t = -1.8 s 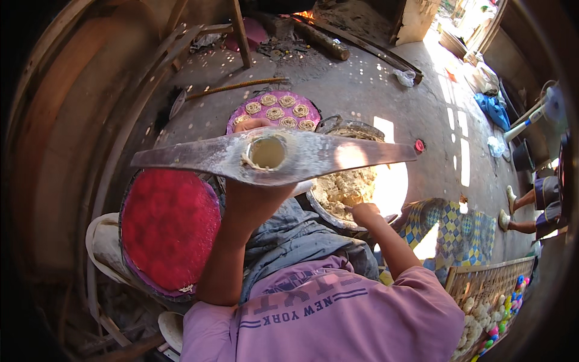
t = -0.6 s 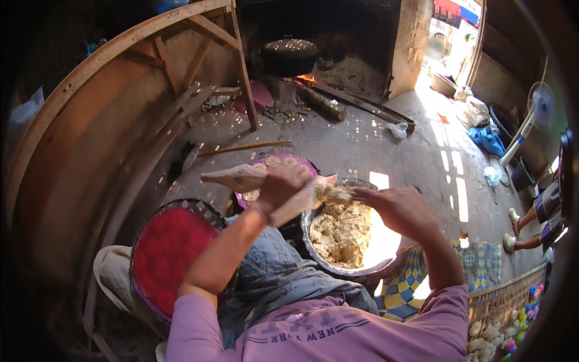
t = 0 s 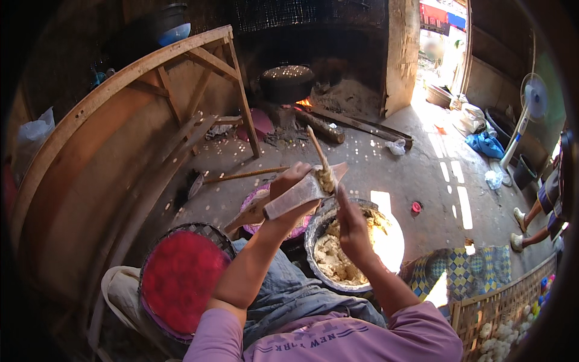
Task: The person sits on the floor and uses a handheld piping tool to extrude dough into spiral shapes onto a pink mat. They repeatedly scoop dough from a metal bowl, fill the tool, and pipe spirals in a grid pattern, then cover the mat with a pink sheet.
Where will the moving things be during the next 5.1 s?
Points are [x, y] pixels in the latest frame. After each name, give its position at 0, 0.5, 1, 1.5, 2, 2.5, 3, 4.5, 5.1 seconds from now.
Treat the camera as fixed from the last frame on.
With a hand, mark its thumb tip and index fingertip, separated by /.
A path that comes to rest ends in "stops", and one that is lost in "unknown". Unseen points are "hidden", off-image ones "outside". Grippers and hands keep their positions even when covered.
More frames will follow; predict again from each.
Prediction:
dark wooden press handle with brass barrel: [309, 188] [285, 177] [290, 193] [188, 161] [213, 242] [235, 280] [258, 295] [288, 170] [267, 163]
light wooden plunger with white piston: [253, 212] [235, 202] [227, 188] [248, 212] [304, 228] [247, 263] [292, 266] [314, 158] [286, 161]
wooden dough spatula: [324, 167] [315, 206] [325, 205] [339, 267] hidden hidden hidden hidden hidden
left hand: [320, 190]/[310, 179] [294, 171]/[285, 169] [298, 192]/[290, 183] [193, 158]/[190, 161] [225, 240]/[213, 228] [266, 294]/[263, 271] [208, 323]/[193, 306] outside outside
right hand: [344, 218]/[342, 186] [337, 239]/[330, 224] [359, 220]/[338, 204] [317, 256]/[321, 251] [331, 220]/[290, 227] [275, 293]/[253, 243] [307, 291]/[278, 291] [332, 205]/[271, 197] [306, 194]/[254, 185]

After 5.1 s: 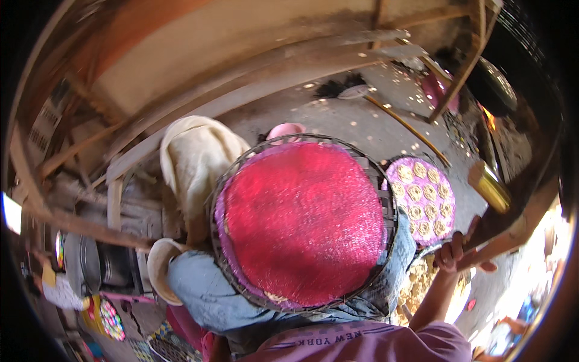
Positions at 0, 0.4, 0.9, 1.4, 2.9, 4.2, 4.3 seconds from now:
dark wooden press handle with brass barrel: [502, 208] [521, 137] [524, 180] hidden [256, 164] [297, 159] [298, 158]
light wooden plunger with white piston: [516, 235] [517, 183] [531, 221] hidden [291, 126] [304, 130] [305, 129]
left hand: [190, 261]/[183, 257] [229, 196]/[226, 191] [213, 215]/[212, 210] [188, 273]/[191, 268] [184, 46]/[221, 34] [226, 81]/[234, 83] [226, 83]/[233, 84]
right hand: [491, 272]/[475, 210] [503, 217]/[491, 136] [497, 269]/[490, 179] outside/[513, 265] [349, 156]/[311, 199] [332, 136]/[292, 159] [329, 138]/[289, 156]

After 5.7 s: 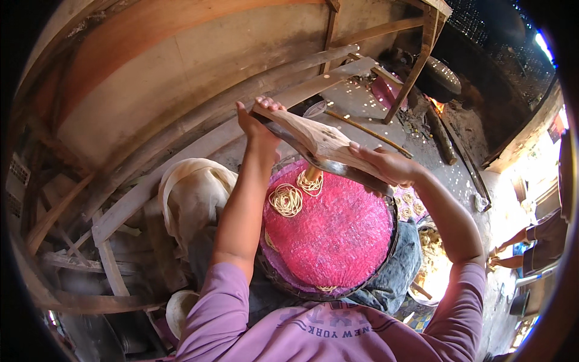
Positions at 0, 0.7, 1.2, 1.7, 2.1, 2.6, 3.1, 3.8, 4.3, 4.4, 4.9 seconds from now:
dark wooden press handle with brass barrel: [320, 163] [317, 146] [350, 155] [344, 152] [352, 161] [351, 156] [378, 172] [377, 175] [363, 153] [368, 164] [394, 266]
light wooden plunger with white piston: [324, 142] [316, 127] [350, 137] [347, 134] [352, 144] [353, 140] [382, 155] [380, 161] [370, 136] [385, 148] [400, 268]
left hand: [236, 104]/[258, 104] [228, 110]/[244, 111] [273, 101]/[296, 102] [269, 95]/[291, 98] [278, 107]/[293, 113] [272, 96]/[292, 105] [307, 110]/[326, 115] [310, 120]/[324, 128] [249, 56]/[284, 77] [265, 65]/[315, 86] [396, 292]/[394, 288]
right hand: [354, 145]/[356, 179] [327, 157]/[321, 165] [371, 138]/[373, 170] [372, 139]/[379, 171] [386, 142]/[359, 167] [386, 143]/[368, 162] [402, 159]/[408, 189] [407, 166]/[378, 183] [413, 154]/[382, 165] [439, 173]/[408, 164] [435, 247]/[419, 225]

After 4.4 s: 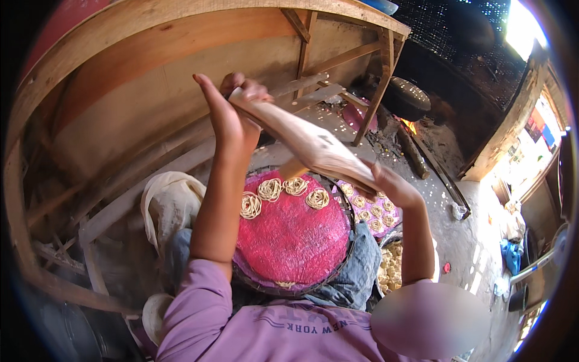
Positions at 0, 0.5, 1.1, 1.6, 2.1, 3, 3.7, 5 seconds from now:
dark wooden press handle with brass barrel: [303, 161] [352, 263] [322, 208] [63, 210] [99, 216] [90, 232] [282, 178] [400, 218]
light wooden plunger with white piston: [317, 147] [359, 265] [460, 231] [166, 194] [157, 233] [151, 236] hidden [386, 179]
wooden dough spatula: [395, 295] [395, 295] [395, 295] hidden hidden hidden [400, 283] [385, 286]
left hand: [220, 89]/[256, 103] [358, 289]/[355, 286] [338, 227]/[340, 218] [73, 192]/[77, 189] [117, 214]/[113, 205] [107, 227]/[106, 216] [292, 166]/[289, 146] [402, 211]/[404, 203]
right hand: [375, 166]/[352, 166] [384, 236]/[367, 219] [498, 193]/[500, 184] [257, 176]/[253, 174] [245, 196]/[242, 194] [259, 197]/[257, 195] [396, 280]/[401, 276] [379, 295]/[378, 282]

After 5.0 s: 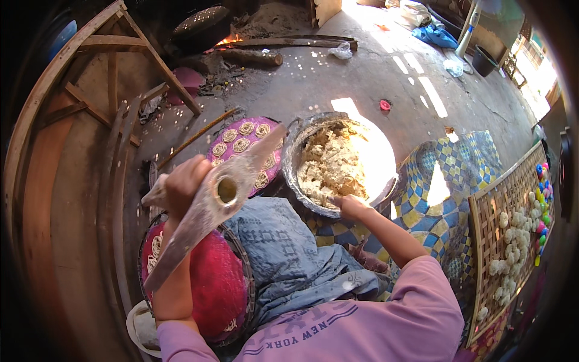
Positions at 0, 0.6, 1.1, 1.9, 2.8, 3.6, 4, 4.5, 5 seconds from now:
dark wooden press handle with brass barrel: [226, 189] [253, 171] [286, 154] [311, 150] [278, 118] [147, 277] [179, 310] [187, 328] [150, 330]
light wooden plunger with white piston: [158, 192] [182, 177] [224, 150] [230, 149] [215, 161] [223, 229] [144, 299] [166, 327] [121, 297]
wooden dough spatula: [337, 201] [335, 203] [349, 158] [345, 153] [317, 148] hidden hidden hidden hidden
left hand: [220, 179]/[208, 175] [245, 163]/[240, 156] [296, 144]/[290, 137] [302, 131]/[298, 130] [282, 110]/[273, 107] [154, 272]/[144, 263] [197, 311]/[180, 297] [198, 313]/[179, 284] [75, 319]/[70, 290]
right hand: [343, 210]/[331, 199] [340, 207]/[335, 202] [389, 169]/[375, 162] [379, 166]/[359, 150] [342, 180]/[331, 164] [240, 226]/[238, 253] [182, 329]/[138, 272] [194, 340]/[201, 317] [148, 276]/[189, 313]

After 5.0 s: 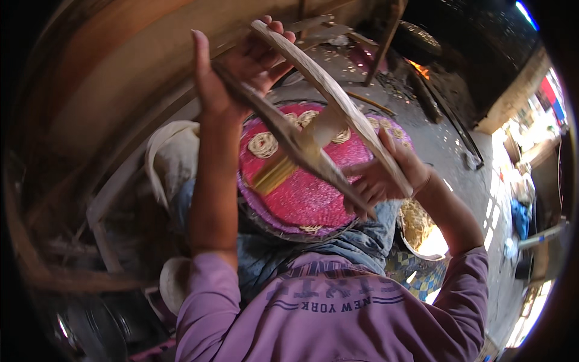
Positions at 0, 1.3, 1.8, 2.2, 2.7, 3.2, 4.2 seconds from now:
dark wooden press handle with brass barrel: [294, 152] [277, 150] [300, 133] [302, 124] [298, 132] [318, 120] [334, 114]
light wooden plunger with white piston: [337, 104] [277, 125] [302, 109] [305, 100] [302, 113] [321, 100] [346, 100]
left hand: [191, 40]/[265, 25] [197, 99]/[213, 95] [215, 85]/[236, 78] [217, 76]/[237, 71] [225, 84]/[243, 82] [250, 74]/[263, 71] [275, 59]/[290, 63]
right hand: [380, 129]/[332, 183] [311, 136]/[314, 164] [331, 113]/[333, 146] [338, 106]/[342, 142] [332, 119]/[334, 150] [351, 106]/[353, 139] [374, 110]/[371, 141]

